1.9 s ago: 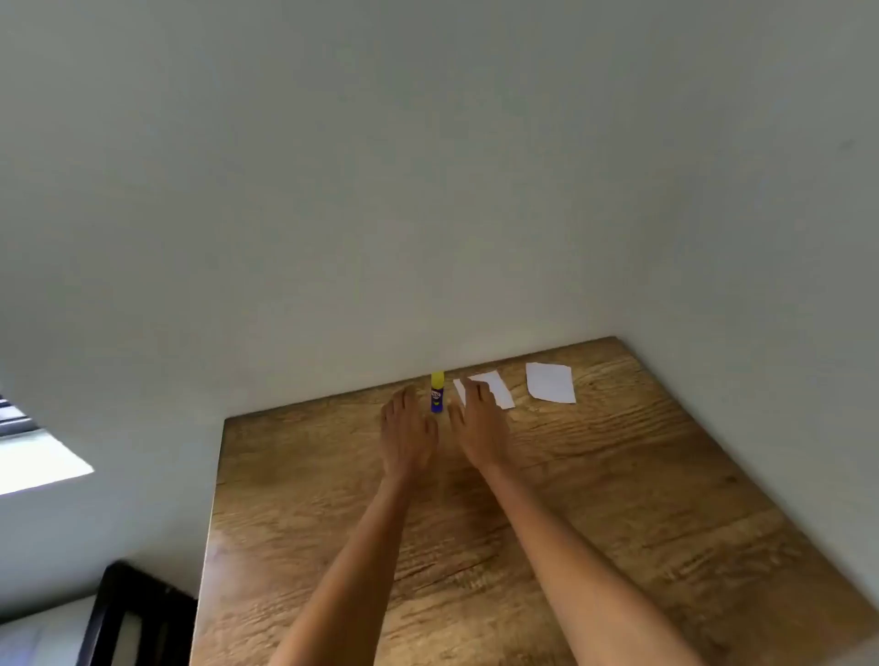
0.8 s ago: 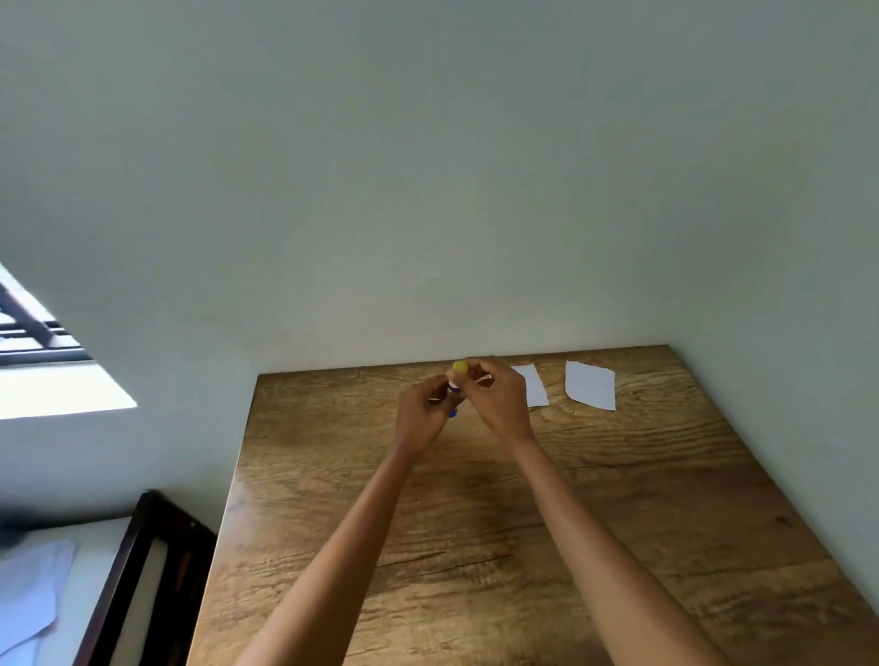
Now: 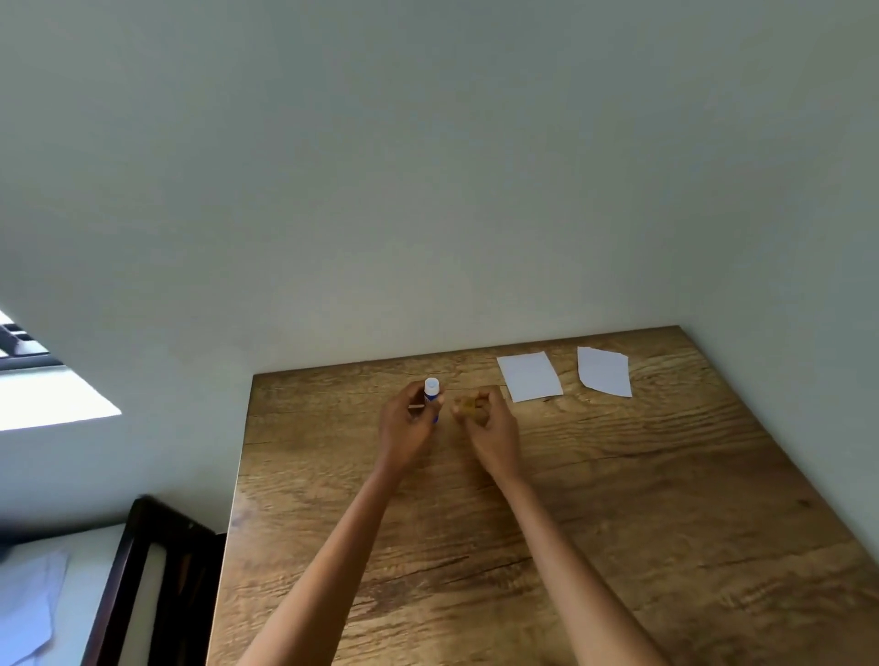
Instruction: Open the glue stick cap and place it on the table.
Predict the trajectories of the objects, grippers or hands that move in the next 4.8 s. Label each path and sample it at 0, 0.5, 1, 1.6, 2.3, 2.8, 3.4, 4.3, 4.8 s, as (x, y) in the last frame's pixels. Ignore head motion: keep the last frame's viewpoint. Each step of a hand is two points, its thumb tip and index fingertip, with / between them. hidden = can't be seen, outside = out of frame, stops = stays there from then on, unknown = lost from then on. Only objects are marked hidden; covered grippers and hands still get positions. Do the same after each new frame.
blue glue stick: (431, 398) (420, 392) (485, 350) (516, 352) (511, 326) (496, 317) (499, 308) (505, 294) (508, 250)
left hand: (440, 396)/(439, 384) (428, 388)/(430, 378) (494, 348)/(497, 331) (521, 356)/(529, 338) (522, 326)/(526, 308) (504, 316)/(510, 294) (507, 308)/(517, 288) (517, 284)/(526, 265) (522, 228)/(528, 212)
right hand: (452, 408)/(464, 399) (434, 423)/(458, 388) (496, 369)/(474, 358) (521, 368)/(498, 352) (514, 328)/(483, 321) (508, 331)/(481, 316) (507, 318)/(480, 305) (515, 302)/(481, 303) (521, 272)/(479, 281)

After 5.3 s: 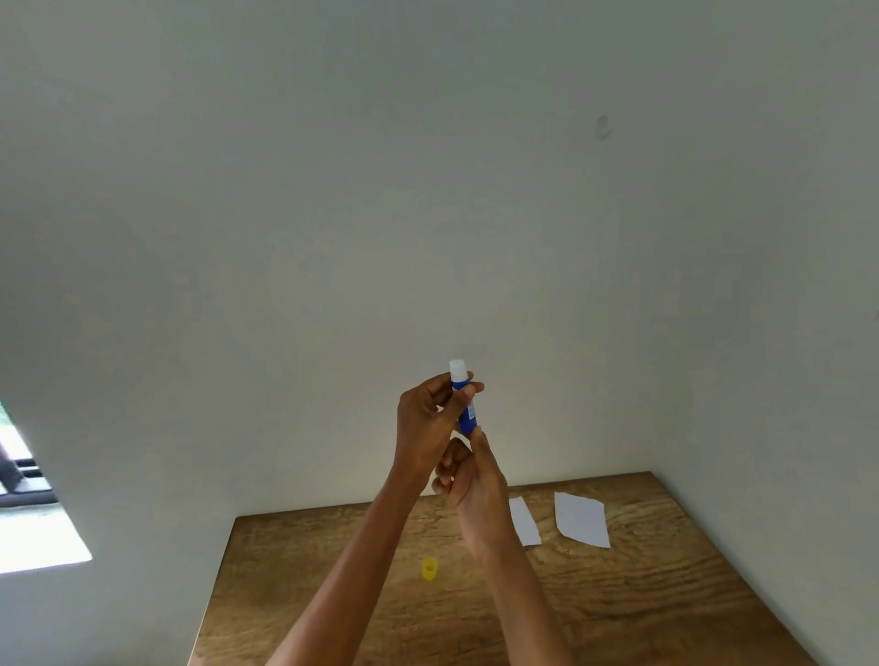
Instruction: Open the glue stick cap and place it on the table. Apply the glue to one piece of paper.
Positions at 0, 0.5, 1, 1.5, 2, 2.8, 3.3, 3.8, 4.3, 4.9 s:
blue glue stick: (463, 397) (467, 404) (449, 436) (418, 514) stops
white paper square: (523, 522) (523, 522) (523, 522) (523, 522) (523, 522) (507, 521) (514, 522) (510, 618) (503, 636) (496, 635)
left hand: (470, 386)/(474, 372) (475, 393)/(478, 379) (458, 442)/(461, 425) (423, 518)/(424, 499) (419, 525)/(417, 506) (499, 526)/(475, 510) (503, 514)/(493, 514) (487, 613)/(470, 595) (480, 630)/(472, 612) (422, 531)/(426, 516)
right hand: (472, 429)/(447, 439) (480, 426)/(445, 429) (441, 464)/(444, 450) (416, 522)/(411, 510) (416, 534)/(413, 514) (517, 530)/(534, 510) (520, 533)/(536, 517) (528, 600)/(531, 611) (528, 613)/(530, 622) (433, 525)/(423, 508)

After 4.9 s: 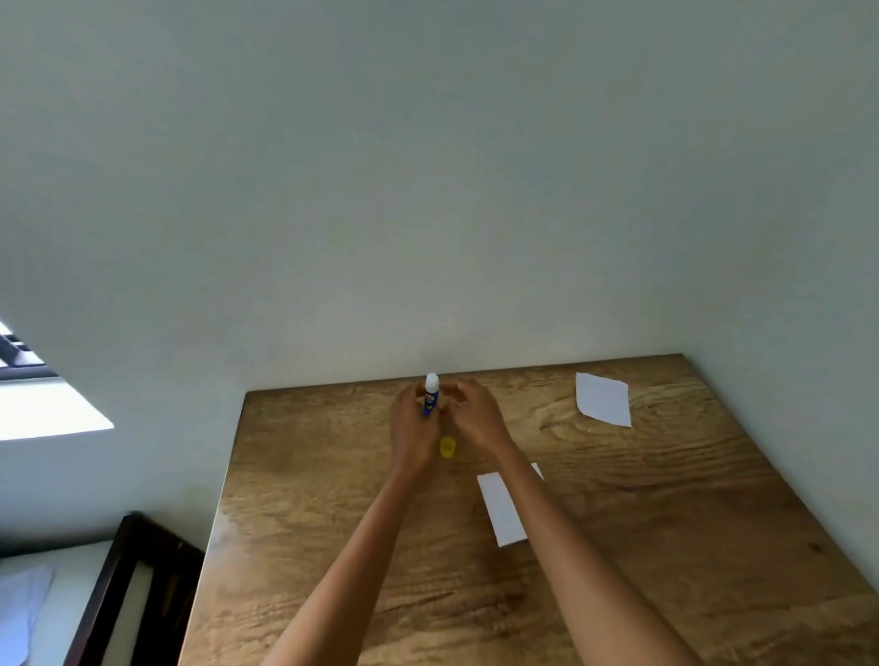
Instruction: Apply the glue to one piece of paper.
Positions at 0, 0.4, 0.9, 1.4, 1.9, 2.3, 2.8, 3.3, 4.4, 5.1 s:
blue glue stick: (431, 395) (450, 376) (546, 433) (531, 458) (511, 466) (507, 467) (526, 464) (514, 469) (547, 464) (569, 487)
left hand: (437, 408)/(440, 395) (455, 382)/(450, 371) (510, 474)/(511, 462) (488, 518)/(476, 491) (495, 526)/(476, 494) (496, 524)/(474, 502) (498, 527)/(475, 495) (497, 527)/(475, 499) (498, 527)/(475, 493) (504, 534)/(476, 514)
right hand: (447, 402)/(437, 386) (448, 392)/(445, 373) (554, 448)/(549, 437) (532, 455)/(525, 459) (503, 461)/(510, 468) (498, 461)/(508, 474) (518, 459)/(525, 472) (505, 464)/(512, 475) (543, 460)/(544, 469) (577, 482)/(565, 480)

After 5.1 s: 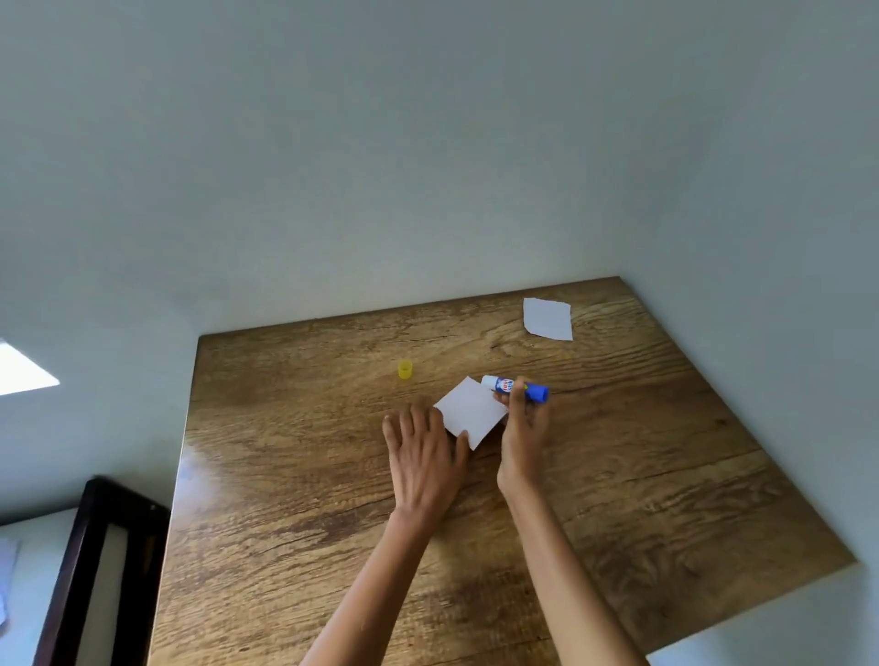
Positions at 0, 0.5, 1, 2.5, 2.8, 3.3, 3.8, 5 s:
blue glue stick: (515, 389) (472, 356) (458, 371) (458, 377) (457, 377) (497, 363) (512, 355) (451, 373)
white paper square: (470, 412) (458, 414) (450, 412) (451, 414) (450, 414) (453, 413) (462, 418) (456, 408)
left hand: (460, 434)/(434, 422) (488, 451)/(468, 422) (469, 450)/(447, 430) (465, 455)/(448, 432) (464, 453)/(448, 431) (468, 452)/(449, 429) (471, 438)/(467, 410) (481, 442)/(461, 400)
right hand: (522, 383)/(512, 382) (474, 350)/(469, 352) (453, 366)/(455, 374) (452, 372)/(456, 380) (451, 372)/(454, 382) (497, 356)/(493, 361) (519, 349)/(513, 350) (443, 369)/(446, 371)

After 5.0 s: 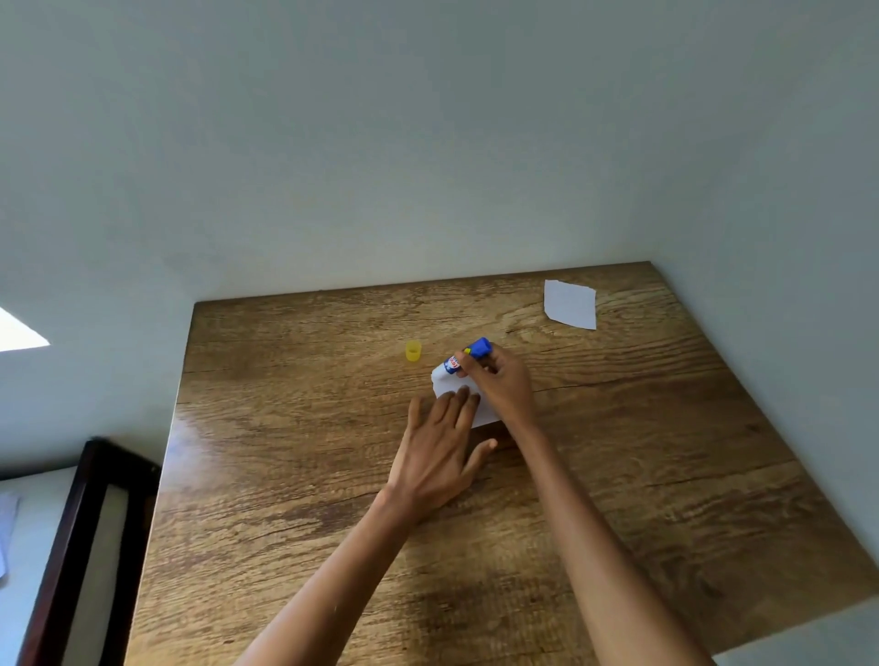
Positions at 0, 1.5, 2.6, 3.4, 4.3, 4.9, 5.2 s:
blue glue stick: (463, 358) (523, 341) (463, 350) (513, 338) (514, 336) (511, 339) (507, 342)
left hand: (491, 436)/(472, 389) (480, 424)/(475, 387) (506, 414)/(484, 388) stops
right hand: (455, 354)/(458, 356) (528, 333)/(527, 335) (457, 346)/(461, 346) (513, 329)/(514, 331) (516, 330)/(514, 334) (511, 333)/(511, 340) (507, 339)/(508, 343)

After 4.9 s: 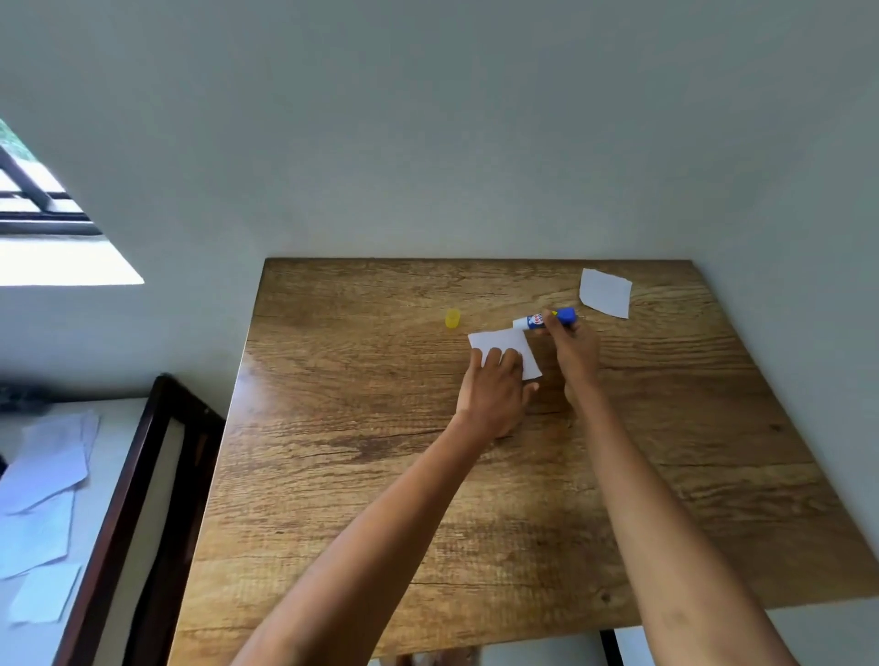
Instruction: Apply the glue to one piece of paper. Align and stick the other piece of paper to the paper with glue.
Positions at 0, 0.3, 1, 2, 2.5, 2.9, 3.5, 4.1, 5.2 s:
blue glue stick: (544, 320) (540, 323) (550, 277) (506, 274) stops
white paper square: (606, 293) (606, 293) (606, 293) (606, 293) (607, 290) (614, 287) (520, 342) (504, 352) (504, 353)
left hand: (533, 379)/(514, 354) (533, 380)/(515, 353) (523, 323)/(520, 298) (505, 274)/(510, 256) (592, 277)/(580, 285) (598, 285)/(585, 284) (491, 343)/(483, 342) (477, 351)/(460, 337) (479, 353)/(463, 336)
right hand: (545, 310)/(544, 318) (541, 316)/(541, 321) (548, 278)/(543, 271) (518, 285)/(539, 257) (610, 304)/(633, 288) (626, 296)/(636, 291) (545, 337)/(544, 337) (529, 346)/(540, 365) (530, 345)/(533, 360)

